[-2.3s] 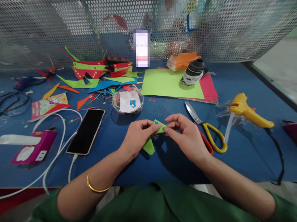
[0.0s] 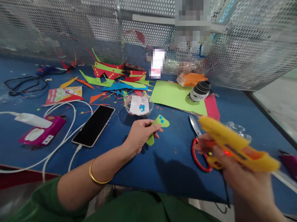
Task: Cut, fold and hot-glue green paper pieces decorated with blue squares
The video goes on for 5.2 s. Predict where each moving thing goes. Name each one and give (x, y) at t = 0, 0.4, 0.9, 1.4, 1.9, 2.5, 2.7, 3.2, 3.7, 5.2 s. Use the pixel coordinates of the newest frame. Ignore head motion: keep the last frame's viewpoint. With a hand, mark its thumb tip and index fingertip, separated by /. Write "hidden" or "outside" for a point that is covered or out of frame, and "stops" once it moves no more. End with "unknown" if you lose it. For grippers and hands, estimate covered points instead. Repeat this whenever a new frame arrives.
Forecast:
yellow hot glue gun: (234, 147) (193, 145) (186, 146) (185, 145) (186, 146) (186, 146) (185, 145) (186, 146) (186, 146) (204, 144)
right hand: (202, 145)/(196, 138) (180, 147)/(181, 149) (176, 146)/(176, 148) (176, 146)/(178, 151) (176, 147)/(181, 152) (175, 146)/(182, 153) (175, 146)/(183, 153) (174, 146)/(183, 153) (174, 146)/(183, 153) (186, 145)/(184, 142)

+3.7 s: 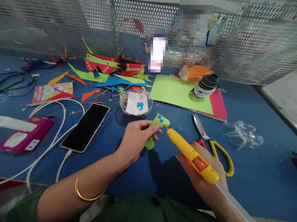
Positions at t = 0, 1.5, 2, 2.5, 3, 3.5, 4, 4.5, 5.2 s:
green paper cutout with blue squares: (155, 126) (155, 128) (156, 127) (156, 130) (159, 133) (161, 136) (161, 135) (161, 135) (157, 131)
yellow hot glue gun: (193, 155) (217, 154) (266, 130) (263, 137) stops
left hand: (164, 124)/(162, 131) (163, 125)/(161, 131) (163, 123)/(160, 129) (161, 126)/(163, 135) (162, 130)/(164, 138) (163, 135)/(165, 141) (162, 135)/(166, 139) (161, 135)/(165, 138) (161, 128)/(163, 133)
right hand: (178, 153)/(188, 161) (192, 152)/(189, 147) (250, 136)/(251, 128) (254, 125)/(257, 120) (147, 102)/(146, 103) (143, 107)/(144, 110) (143, 101)/(143, 104) (138, 104)/(139, 107) (145, 93)/(145, 97)

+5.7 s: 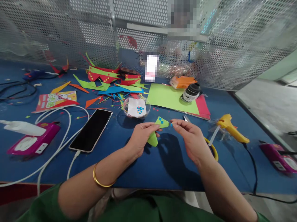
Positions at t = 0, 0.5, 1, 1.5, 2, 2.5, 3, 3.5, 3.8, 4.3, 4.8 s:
small blue paper square: (171, 125) (168, 128) (170, 126) (166, 128) (166, 128) (166, 129) (170, 128) (168, 131) (166, 131) stops
left hand: (163, 124)/(162, 127) (165, 127)/(161, 131) (167, 130)/(162, 129) (170, 130)/(166, 131) (166, 128)/(164, 130) (166, 129)/(165, 131) (166, 129)/(164, 130) (167, 130)/(161, 126) (168, 131)/(166, 134) stops
right hand: (172, 124)/(171, 125) (169, 127)/(167, 128) (172, 124)/(171, 126) (168, 128)/(167, 128) (171, 127)/(170, 127) (169, 128)/(169, 130) (171, 127)/(170, 129) (169, 129)/(169, 132) (169, 129)/(169, 133) (168, 130)/(169, 134) (170, 128)/(171, 127)

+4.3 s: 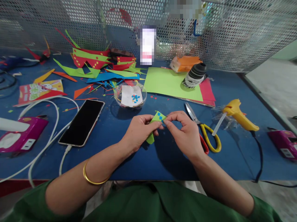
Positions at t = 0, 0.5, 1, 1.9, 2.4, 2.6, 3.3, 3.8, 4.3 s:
green paper cutout with blue squares: (155, 124) (155, 122) (154, 122) (157, 122) (158, 121) (158, 122) (159, 122) (160, 119) (163, 120)
small blue paper square: (163, 121) (163, 120) (161, 121) (164, 121) (166, 120) (166, 119) (167, 119) (170, 119) (173, 117)
left hand: (165, 123)/(163, 125) (165, 121)/(162, 125) (164, 122)/(162, 124) (165, 121)/(163, 124) (163, 117)/(160, 123) (163, 118)/(160, 123) (163, 119)/(161, 126) (162, 118)/(160, 122) (156, 110)/(154, 117)
right hand: (166, 120)/(167, 124) (168, 118)/(169, 117) (163, 120)/(167, 116) (164, 119)/(167, 115) (168, 115)/(168, 114) (165, 118)/(169, 115) (166, 117)/(169, 113) (180, 108)/(180, 107) (171, 115)/(174, 110)

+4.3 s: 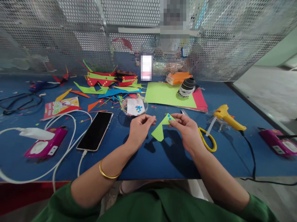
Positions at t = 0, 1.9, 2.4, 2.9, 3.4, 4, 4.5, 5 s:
green paper cutout with blue squares: (162, 124) (163, 115) (168, 123) (169, 125) (169, 123) (168, 120) (163, 116) (164, 116)
yellow hot glue gun: hidden (261, 108) (193, 105) (180, 114) (181, 113) (201, 117) (178, 130) (177, 130)
small blue paper square: (170, 121) (171, 114) (176, 127) (177, 130) (177, 130) (174, 124) (170, 119) (170, 119)
left hand: (156, 116)/(156, 122) (159, 121)/(157, 117) (161, 125)/(161, 116) (163, 126)/(162, 117) (164, 123)/(161, 118) (160, 122)/(157, 117) (158, 120)/(155, 115) (157, 120)/(155, 114)
right hand: (168, 120)/(171, 116) (242, 112)/(249, 115) (176, 112)/(180, 113) (170, 123)/(175, 121) (170, 122)/(175, 120) (181, 117)/(181, 116) (166, 133)/(172, 137) (165, 133)/(172, 136)

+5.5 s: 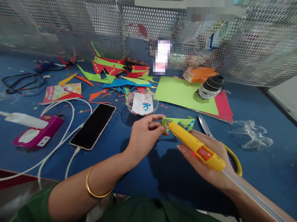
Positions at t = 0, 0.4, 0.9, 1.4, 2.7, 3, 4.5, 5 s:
yellow hot glue gun: (196, 146) (195, 146) (195, 146) (195, 145) (194, 145) (198, 146) hidden (257, 124)

